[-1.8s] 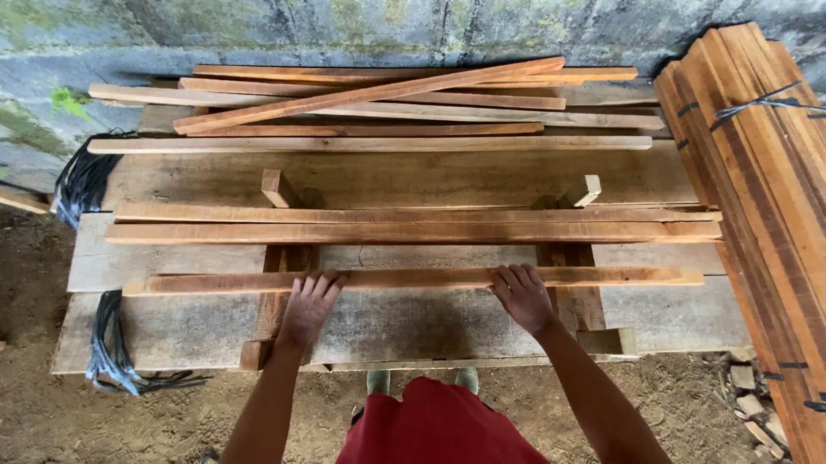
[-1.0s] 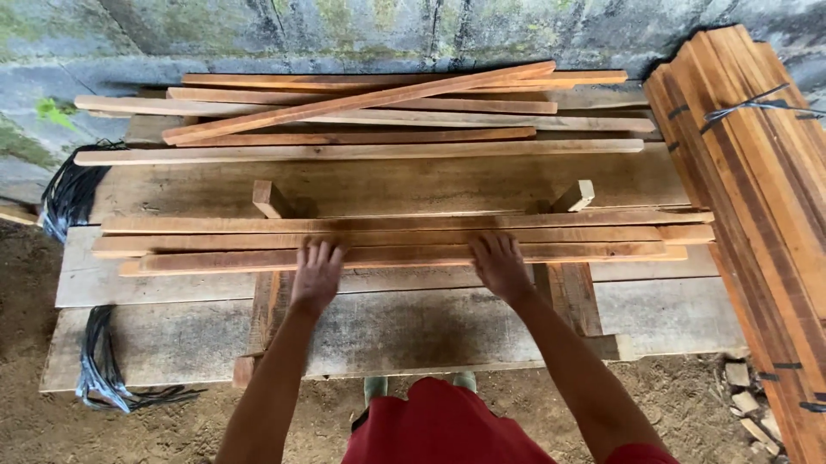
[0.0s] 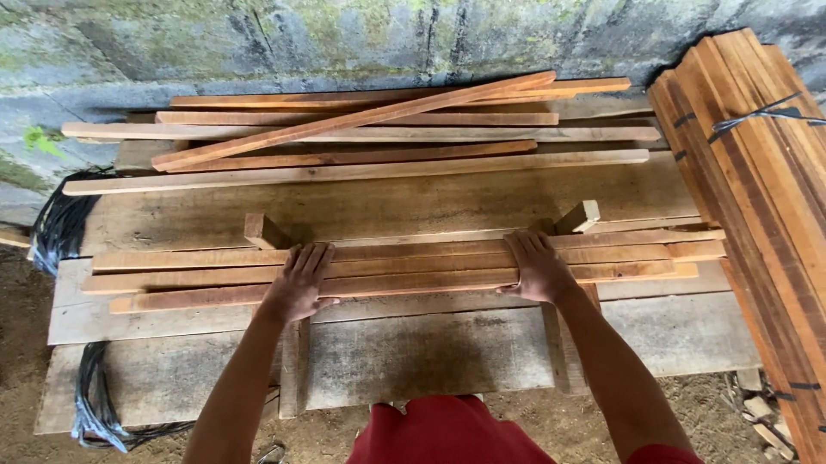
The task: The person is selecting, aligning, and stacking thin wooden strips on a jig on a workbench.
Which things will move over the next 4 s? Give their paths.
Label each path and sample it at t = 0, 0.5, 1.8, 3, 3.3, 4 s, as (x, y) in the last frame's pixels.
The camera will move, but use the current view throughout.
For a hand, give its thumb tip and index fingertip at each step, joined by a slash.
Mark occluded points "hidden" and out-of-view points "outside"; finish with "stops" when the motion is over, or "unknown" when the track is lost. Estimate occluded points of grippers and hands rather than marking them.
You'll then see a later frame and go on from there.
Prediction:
reddish-brown wooden strip: (405, 282) (410, 281) (423, 279) (415, 277) (413, 276) (421, 279)
tan wooden strip: (385, 267) (394, 274) (443, 269) (510, 261) (509, 258) (528, 264)
light orange wooden strip: (405, 250) (409, 248) (423, 246) (433, 243) (432, 241) (439, 243)
pale orange wooden strip: (121, 305) (145, 333) (248, 326) hidden hidden hidden
left hand: (331, 300)/(335, 246) (367, 298)/(359, 239) (431, 297)/(434, 236) (536, 282)/(536, 222) (540, 284)/(539, 223) (544, 283)/(538, 226)
right hand: (502, 291)/(504, 236) (503, 291)/(504, 238) (503, 289)/(501, 235) (604, 274)/(594, 220) (610, 273)/(593, 223) (596, 277)/(599, 222)

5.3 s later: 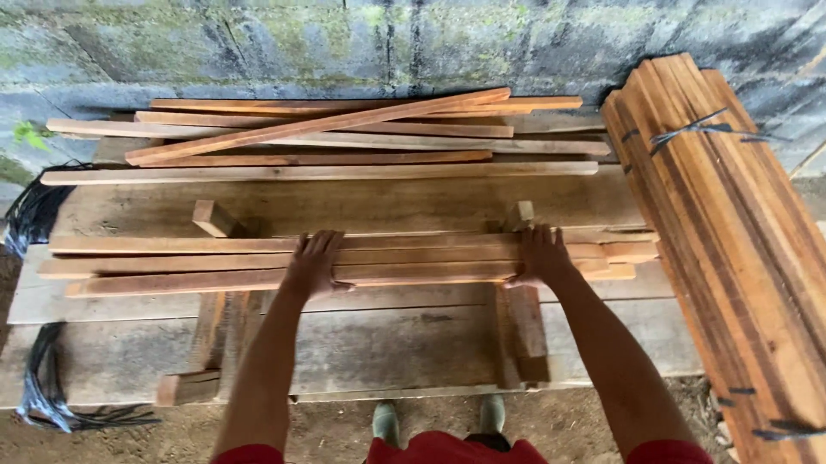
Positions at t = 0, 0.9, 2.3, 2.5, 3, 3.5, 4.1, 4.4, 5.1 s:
reddish-brown wooden strip: (355, 275) (349, 274) (374, 277) (364, 276) (355, 275) (356, 274) (353, 282) stops
tan wooden strip: (336, 259) (324, 257) (337, 261) (324, 261) (311, 258) (313, 256) (304, 268) stops
light orange wooden strip: (359, 242) (344, 242) (344, 247) (332, 246) (320, 244) (322, 241) (312, 252) stops
pale orange wooden strip: (75, 290) (63, 286) (92, 287) (97, 289) (103, 288) (102, 285) (107, 292) (117, 287) (124, 286)
left hand: (347, 293)/(344, 234) (350, 290)/(346, 235) (221, 295)/(229, 252) (214, 297)/(219, 249) (215, 296)/(218, 248) (214, 292)/(214, 246) (143, 312)/(97, 282) (134, 310)/(99, 284) (136, 315)/(107, 282)
right hand: (506, 287)/(528, 230) (407, 291)/(409, 236) (298, 294)/(305, 235) (291, 296)/(297, 239) (292, 293)/(303, 238) (296, 291)/(302, 236) (275, 296)/(263, 255) (256, 292)/(248, 273) (256, 289)/(255, 277)

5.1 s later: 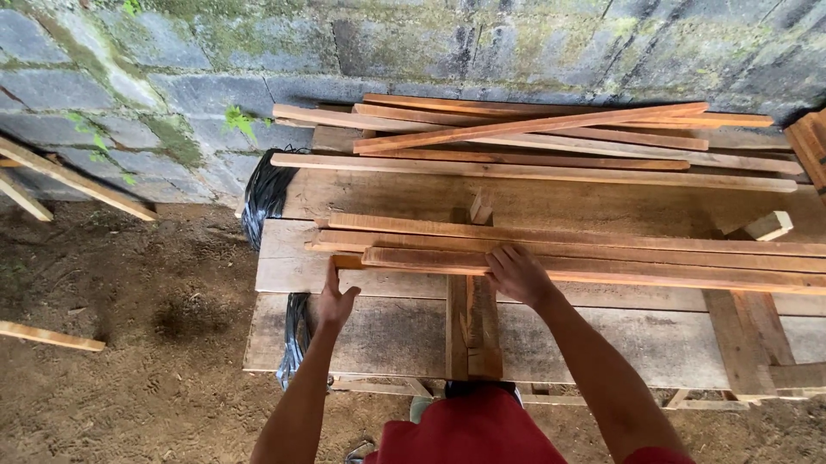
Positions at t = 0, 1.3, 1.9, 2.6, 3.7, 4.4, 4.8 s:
reddish-brown wooden strip: (596, 271) (595, 267) (600, 266) (595, 266) (573, 256) stops
tan wooden strip: (574, 253) (574, 253) (574, 253) (574, 253) (572, 245) (595, 248) (591, 245)
left hand: (358, 290)/(329, 257) (377, 294)/(349, 253) (381, 286)/(354, 249) (356, 277)/(339, 250) (329, 256)/(325, 231) (321, 269)/(309, 233) (313, 268)/(307, 234)
right hand: (488, 271)/(491, 259) (482, 272)/(481, 255) (479, 268)/(473, 255) (475, 272)/(473, 256) (439, 248)/(442, 225) (461, 247)/(468, 230) (461, 246)/(467, 230)

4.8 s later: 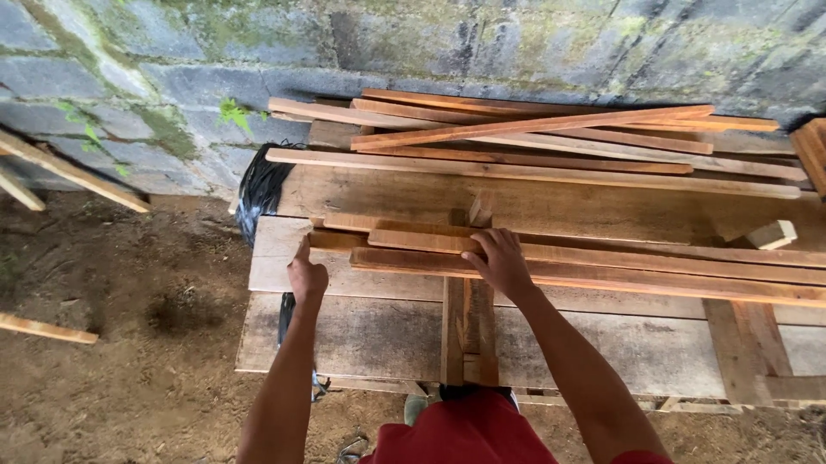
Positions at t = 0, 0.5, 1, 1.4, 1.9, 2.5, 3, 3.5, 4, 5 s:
tan wooden strip: (599, 258) (586, 257) (589, 256) (587, 255) (586, 255) (585, 256) (587, 257) (604, 258) (605, 258) (575, 258)
yellow-brown wooden strip: (338, 240) (340, 240) (349, 239) (357, 239) (356, 240) (356, 240) (356, 241) (356, 241) (352, 239) hidden
left hand: (312, 271)/(307, 236) (318, 274)/(313, 233) (333, 278)/(333, 237) (340, 281)/(341, 237) (339, 282)/(342, 238) (340, 282)/(343, 238) (336, 276)/(344, 237) (344, 243)/(341, 241) (344, 239)/(340, 237) (336, 246)/(332, 238)
right hand: (465, 254)/(471, 237) (464, 252)/(470, 236) (462, 253)/(468, 235) (463, 251)/(470, 235) (463, 252)/(469, 236) (464, 252)/(468, 236) (463, 254)/(469, 238) (465, 256)/(469, 238) (462, 256)/(465, 238) (437, 255)/(441, 239)

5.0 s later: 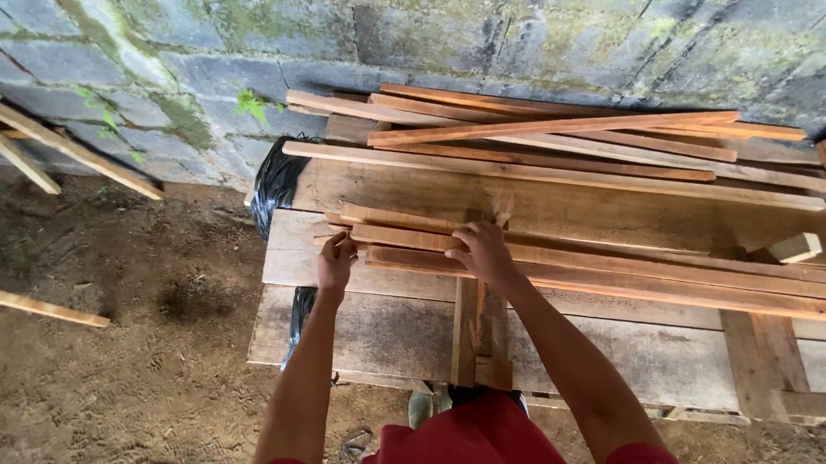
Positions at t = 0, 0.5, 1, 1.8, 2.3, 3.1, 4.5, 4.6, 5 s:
reddish-brown wooden strip: (598, 281) (598, 281) (598, 281) (598, 273) (601, 278) (582, 273) (573, 276) stops
left hand: (347, 242)/(343, 233) (343, 239)/(334, 231) (352, 246)/(341, 224) (366, 251)/(348, 262) (392, 255)/(381, 263) (367, 251)/(357, 254) (330, 237)/(341, 230) (328, 237)/(339, 229) (317, 236)/(322, 223)
right hand: (449, 254)/(452, 237) (431, 249)/(436, 233) (439, 248)/(440, 234) (449, 269)/(441, 252) (456, 265)/(444, 254) (432, 260)/(419, 249) (427, 246)/(432, 231) (428, 247)/(434, 231) (427, 251)/(438, 235)

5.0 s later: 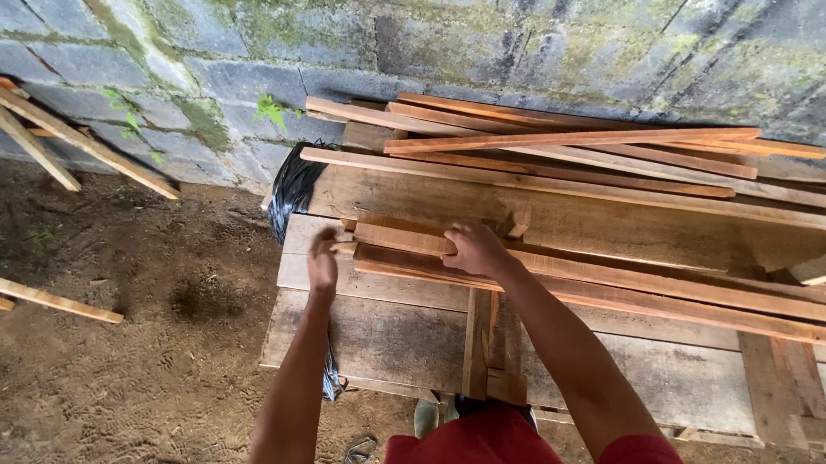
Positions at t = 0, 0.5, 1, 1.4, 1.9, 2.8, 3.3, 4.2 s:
left hand: (331, 243)/(336, 229) (333, 269)/(337, 239) (348, 270)/(354, 242) (354, 248)/(360, 253) (349, 248)/(357, 249) (341, 257)/(347, 238) (347, 248)/(349, 239) (345, 243)/(355, 239)

